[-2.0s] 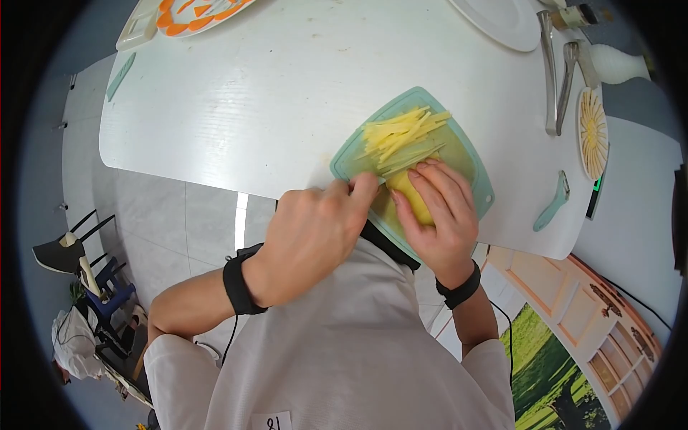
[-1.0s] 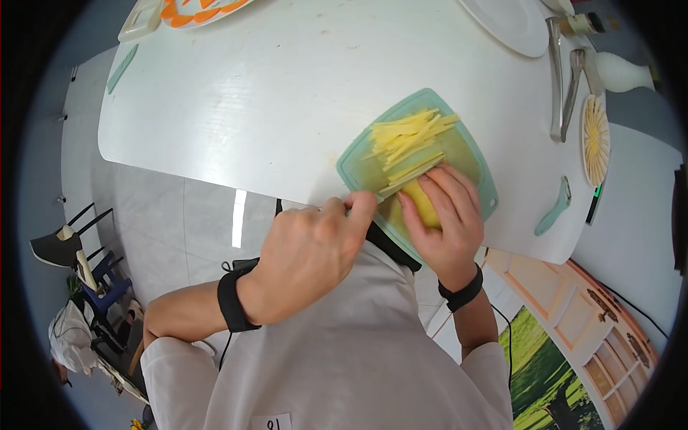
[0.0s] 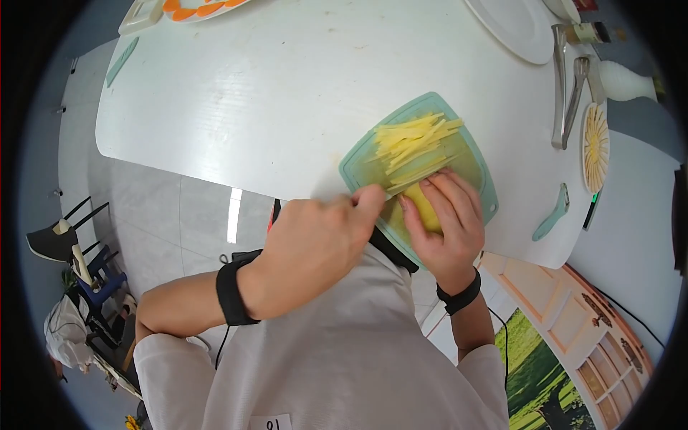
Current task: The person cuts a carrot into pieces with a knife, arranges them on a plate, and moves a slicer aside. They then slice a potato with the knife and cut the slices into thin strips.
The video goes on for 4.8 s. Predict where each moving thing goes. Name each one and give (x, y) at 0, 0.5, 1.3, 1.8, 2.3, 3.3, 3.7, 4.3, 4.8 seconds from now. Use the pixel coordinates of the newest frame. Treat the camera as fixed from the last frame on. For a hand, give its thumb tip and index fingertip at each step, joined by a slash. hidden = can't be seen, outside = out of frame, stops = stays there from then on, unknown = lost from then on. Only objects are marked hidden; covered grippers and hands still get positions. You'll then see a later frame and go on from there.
teal-handled knife: (411, 180) (396, 184) (409, 182) (403, 191) (412, 181) (405, 161) (413, 172) (420, 171) (416, 186)
left hand: (356, 213)/(354, 208) (339, 218)/(345, 211) (363, 214)/(351, 212) (358, 224)/(343, 224) (367, 215)/(355, 212) (372, 192)/(353, 199) (369, 203)/(356, 205) (374, 204)/(363, 200) (374, 217)/(362, 213)

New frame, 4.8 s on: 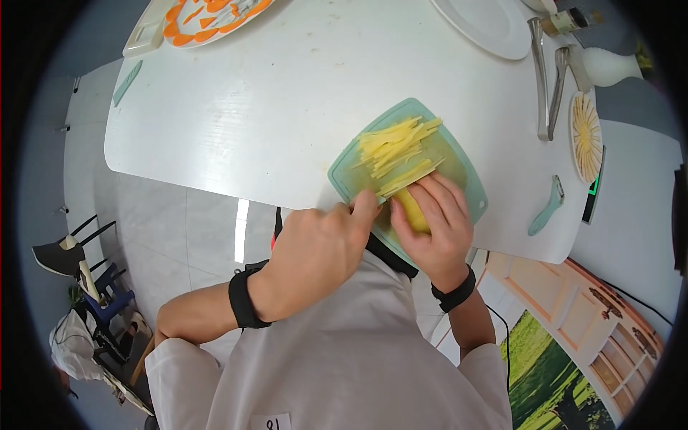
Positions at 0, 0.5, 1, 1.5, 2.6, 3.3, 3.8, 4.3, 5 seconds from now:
teal-handled knife: (399, 186) (393, 187) (396, 181) (395, 166) (389, 178) (385, 195) (400, 179) (386, 178) (389, 194)
left hand: (362, 217)/(350, 214) (351, 223)/(341, 222) (354, 216)/(349, 209) (360, 200)/(344, 204) (358, 214)/(344, 216) (353, 229)/(335, 229) (359, 213)/(347, 213) (356, 205)/(338, 209) (354, 225)/(339, 228)

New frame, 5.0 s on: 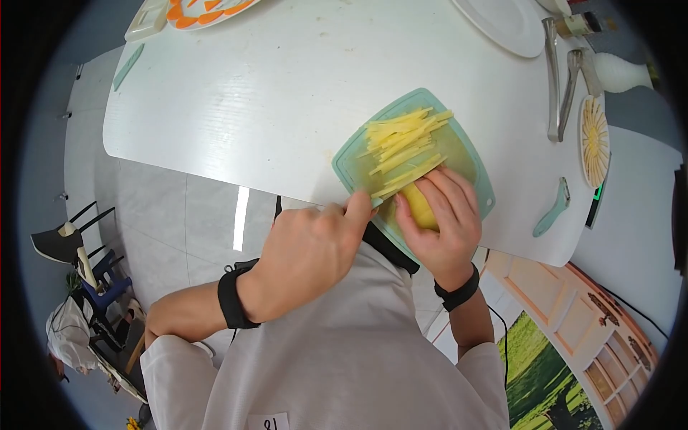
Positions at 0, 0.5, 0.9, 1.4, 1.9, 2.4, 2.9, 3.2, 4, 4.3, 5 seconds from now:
teal-handled knife: (396, 186) (390, 190) (396, 181) (385, 188) (403, 184) (396, 189) (408, 175) (403, 176) (389, 195) (413, 178) (395, 173)
left hand: (358, 218)/(342, 220) (354, 223)/(337, 224) (357, 211)/(347, 208) (346, 216)/(333, 217) (364, 216)/(346, 221) (358, 220)/(343, 220) (365, 210)/(353, 205) (366, 209)/(348, 210) (350, 225)/(334, 227) (368, 209)/(356, 208) (360, 205)/(342, 208)

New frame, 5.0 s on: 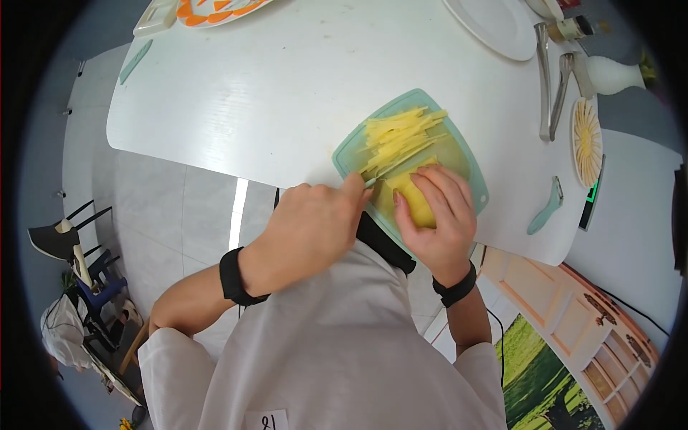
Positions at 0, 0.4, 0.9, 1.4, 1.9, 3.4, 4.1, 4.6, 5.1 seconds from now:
teal-handled knife: (392, 167) (396, 177) (399, 175) (402, 180) (401, 180) (397, 184) (405, 176) (386, 165) (387, 165)
left hand: (359, 197)/(341, 200) (362, 204)/(343, 211) (361, 205)/(347, 209) (368, 211)/(350, 215) (367, 210)/(350, 211) (359, 214)/(343, 218) (364, 208)/(353, 207) (359, 197)/(338, 206) (356, 196)/(333, 205)
right hand: (405, 194)/(416, 176) (408, 193)/(417, 176) (407, 193)/(417, 176) (407, 194)/(416, 175) (406, 194)/(415, 173) (408, 193)/(417, 176) (406, 194)/(415, 175) (409, 192)/(416, 174) (406, 179)/(410, 162)

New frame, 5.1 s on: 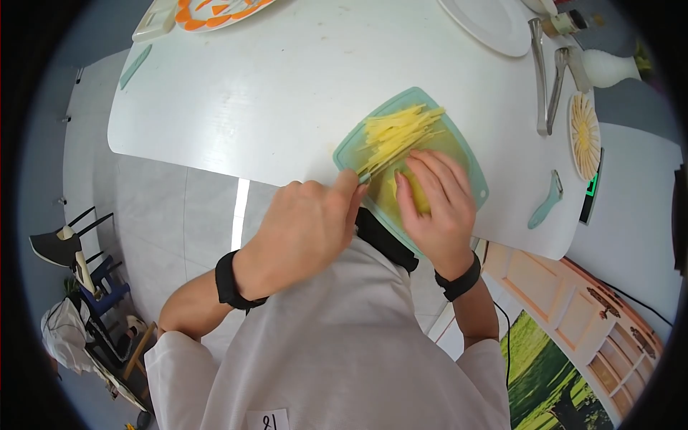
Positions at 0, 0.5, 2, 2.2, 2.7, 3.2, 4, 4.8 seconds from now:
teal-handled knife: (387, 161) (390, 161) (391, 182) (412, 168) (403, 177) (396, 186) (393, 174) (391, 189)
sliced peeled potato: (417, 185) (415, 184) (418, 199) (421, 199) (419, 199) (421, 200) (418, 197) (422, 202)
left hand: (357, 192)/(335, 202) (359, 190)/(337, 201) (363, 209)/(348, 209) (378, 198)/(361, 200) (369, 207)/(351, 212) (362, 215)/(346, 218) (366, 200)/(347, 208) (361, 218)/(343, 222)
right hand: (406, 175)/(409, 158) (402, 180)/(405, 162) (405, 196)/(416, 176) stops

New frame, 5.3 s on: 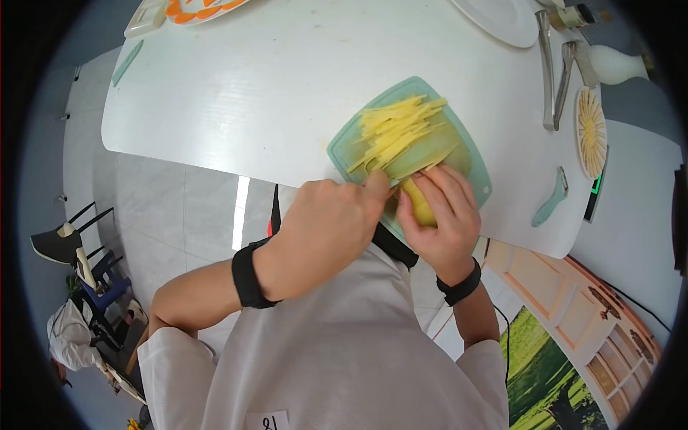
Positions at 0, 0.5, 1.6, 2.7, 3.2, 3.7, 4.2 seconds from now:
teal-handled knife: (412, 169) (400, 164) (394, 183) (403, 168) (396, 183) (408, 179) (414, 164)
left hand: (373, 202)/(356, 203) (371, 193)/(352, 199) (359, 215)/(342, 218) (368, 200)/(349, 206) (363, 213)/(345, 217) (373, 210)/(356, 211) (380, 196)/(360, 201)

